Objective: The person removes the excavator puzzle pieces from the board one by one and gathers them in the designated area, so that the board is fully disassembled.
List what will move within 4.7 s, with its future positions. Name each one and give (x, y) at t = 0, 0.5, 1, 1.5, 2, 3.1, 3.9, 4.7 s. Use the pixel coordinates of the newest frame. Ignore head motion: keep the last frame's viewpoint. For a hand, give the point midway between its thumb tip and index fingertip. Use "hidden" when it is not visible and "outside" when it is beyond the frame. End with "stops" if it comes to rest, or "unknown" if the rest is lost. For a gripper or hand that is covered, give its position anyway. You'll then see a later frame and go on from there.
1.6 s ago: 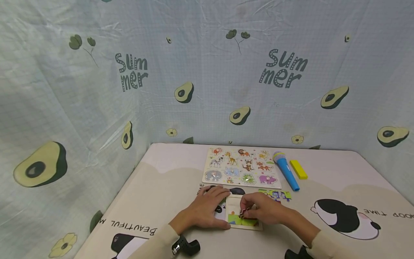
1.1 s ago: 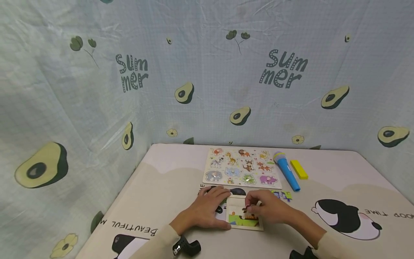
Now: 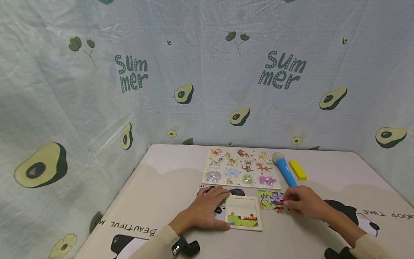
green and blue corner jigsaw piece: (233, 219) (233, 219) (233, 219) (233, 219) (233, 219) (233, 219) (233, 218) (240, 213)
right hand: (280, 204) (285, 204) (285, 203) (286, 205) (281, 202) (232, 215) (230, 218) (236, 207)

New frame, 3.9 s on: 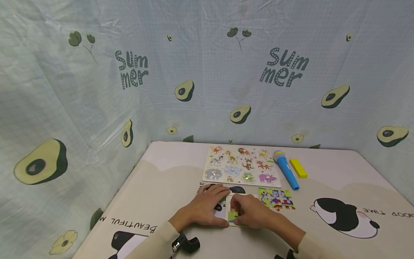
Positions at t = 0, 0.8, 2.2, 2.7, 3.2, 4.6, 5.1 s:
green and blue corner jigsaw piece: (233, 216) (240, 210) (265, 213) (265, 213) (265, 214) hidden hidden
right hand: (230, 216) (236, 205) (262, 210) (263, 210) (263, 210) (240, 219) (240, 219)

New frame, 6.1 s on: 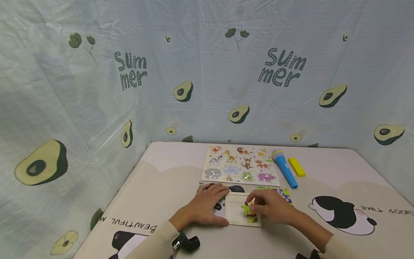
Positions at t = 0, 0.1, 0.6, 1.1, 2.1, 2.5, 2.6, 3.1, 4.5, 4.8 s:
green edge jigsaw piece: (248, 209) (251, 209) (267, 208) (277, 209) (276, 214) (277, 214) (276, 214) (277, 214) hidden hidden
right hand: (245, 206) (249, 205) (265, 206) (276, 208) (278, 214) (278, 214) (278, 214) (278, 214) (245, 212) (245, 217)

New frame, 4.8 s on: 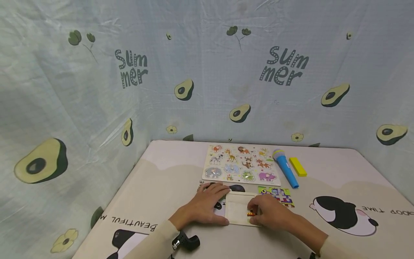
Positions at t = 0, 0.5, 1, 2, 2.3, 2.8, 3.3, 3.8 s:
green and orange corner jigsaw piece: (252, 214) (252, 214) (252, 213) (255, 211) (264, 206) (279, 207) (289, 210) hidden
right hand: (245, 217) (246, 217) (247, 217) (250, 208) (259, 203) (274, 203) (284, 206) unknown

